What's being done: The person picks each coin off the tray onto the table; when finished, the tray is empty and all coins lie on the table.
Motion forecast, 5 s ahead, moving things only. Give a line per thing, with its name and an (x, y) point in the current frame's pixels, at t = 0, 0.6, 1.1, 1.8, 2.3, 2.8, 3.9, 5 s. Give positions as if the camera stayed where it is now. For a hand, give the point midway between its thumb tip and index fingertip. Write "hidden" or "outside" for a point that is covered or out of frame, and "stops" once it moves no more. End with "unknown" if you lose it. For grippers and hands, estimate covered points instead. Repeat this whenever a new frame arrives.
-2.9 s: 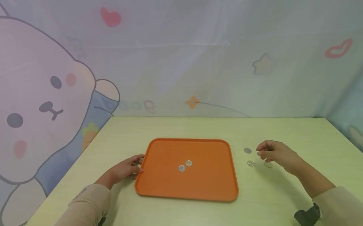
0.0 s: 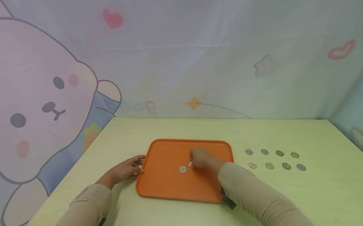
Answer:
pale gold coin: (191, 164) (193, 161) (200, 159) (228, 164) (248, 170) (257, 179) (258, 183) (259, 183)
right hand: (190, 161) (193, 157) (200, 155) (226, 159) (243, 164) (251, 172) (251, 176) (228, 162)

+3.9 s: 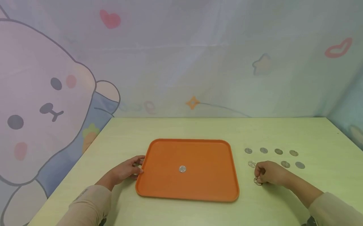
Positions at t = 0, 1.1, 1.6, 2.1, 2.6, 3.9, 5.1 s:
right hand: (251, 175) (228, 161) (207, 160) (192, 163) (186, 163) (183, 166) (185, 163)

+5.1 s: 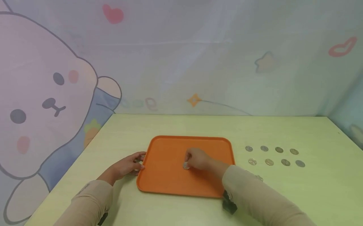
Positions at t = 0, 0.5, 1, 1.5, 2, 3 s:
silver coin: (186, 165) (191, 166) (213, 161) (247, 161) (275, 172) hidden
right hand: (186, 160) (190, 160) (211, 156) (242, 156) (267, 166) unknown

